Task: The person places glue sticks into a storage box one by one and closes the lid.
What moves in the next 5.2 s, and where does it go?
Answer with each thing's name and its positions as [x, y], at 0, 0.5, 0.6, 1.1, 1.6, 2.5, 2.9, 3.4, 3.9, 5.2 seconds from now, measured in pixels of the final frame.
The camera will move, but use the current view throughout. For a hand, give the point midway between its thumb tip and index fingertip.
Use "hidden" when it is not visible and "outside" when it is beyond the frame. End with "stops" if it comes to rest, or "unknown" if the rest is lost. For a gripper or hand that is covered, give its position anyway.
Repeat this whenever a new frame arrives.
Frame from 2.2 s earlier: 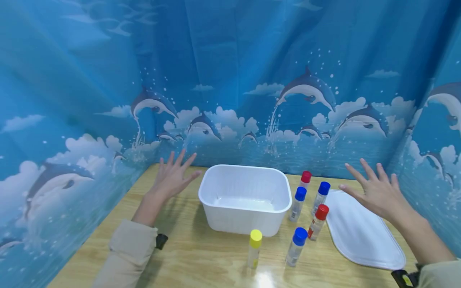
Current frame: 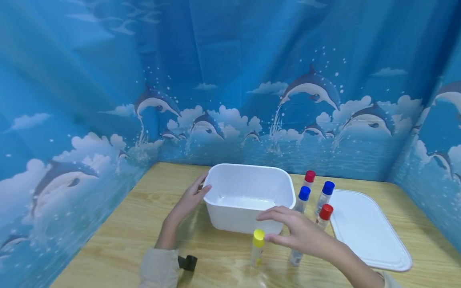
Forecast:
glue stick with yellow cap: [257, 248] [257, 248] [257, 248] [257, 247] [250, 236] [232, 190] [227, 177] [223, 178] [222, 186] [218, 198]
right hand: [260, 229] [256, 236] [255, 236] [254, 234] [248, 222] [230, 170] [224, 158] [221, 161] [219, 172] [214, 197]

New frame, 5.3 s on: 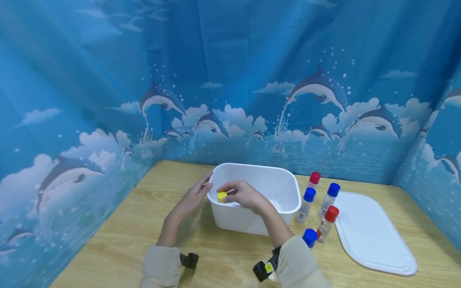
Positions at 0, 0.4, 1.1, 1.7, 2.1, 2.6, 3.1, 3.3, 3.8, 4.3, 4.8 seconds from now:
glue stick with blue cap: [309, 238] [309, 238] [309, 238] [309, 238] [309, 238] [307, 250] [306, 250] [305, 248] [303, 237] [295, 220] [276, 199]
right hand: [219, 196] [218, 195] [228, 182] [289, 196] [311, 220] [308, 234] [307, 234] [307, 231] [307, 217] [298, 198] [280, 176]

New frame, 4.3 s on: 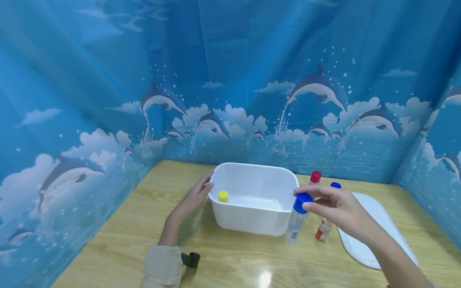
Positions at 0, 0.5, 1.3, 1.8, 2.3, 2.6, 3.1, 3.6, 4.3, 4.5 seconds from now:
glue stick with blue cap: [297, 218] [279, 197] [249, 177] [243, 185] [238, 193] [238, 195] stops
right hand: [300, 197] [281, 175] [249, 157] [240, 169] [235, 184] [234, 189] [234, 194] [234, 195] [235, 189] [242, 186]

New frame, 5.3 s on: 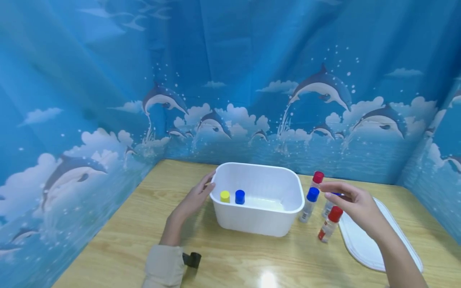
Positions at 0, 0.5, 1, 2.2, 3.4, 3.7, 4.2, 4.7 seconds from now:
glue stick with red cap: [330, 225] [330, 225] [330, 226] [334, 201] [284, 179] [272, 184] [263, 192] [259, 196]
right hand: [322, 190] [333, 204] [330, 211] [340, 182] [286, 158] [273, 166] [261, 179] [256, 187]

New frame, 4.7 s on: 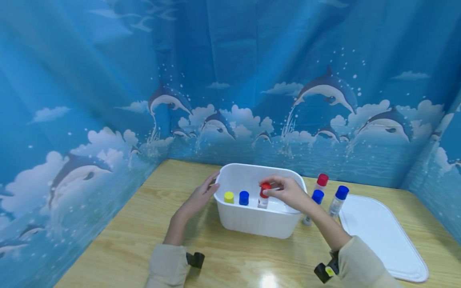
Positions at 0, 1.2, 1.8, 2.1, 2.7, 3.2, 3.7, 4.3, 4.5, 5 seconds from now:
glue stick with blue cap: [317, 197] [317, 197] [317, 197] [317, 197] [317, 197] [317, 197] [317, 208] [319, 202] [322, 198] [328, 176]
right hand: [261, 188] [259, 200] [259, 199] [260, 198] [297, 176] [318, 187] [315, 194] [319, 186] [323, 180] [330, 157]

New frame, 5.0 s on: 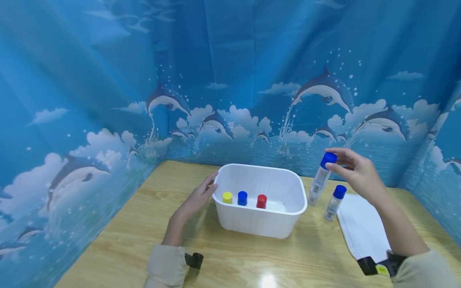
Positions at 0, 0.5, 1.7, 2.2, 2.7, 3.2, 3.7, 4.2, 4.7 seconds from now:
glue stick with blue cap: [322, 175] [312, 171] [286, 195] [283, 198] [280, 200] [280, 203] stops
right hand: [327, 157] [317, 153] [286, 181] [283, 189] [279, 194] [278, 198] stops

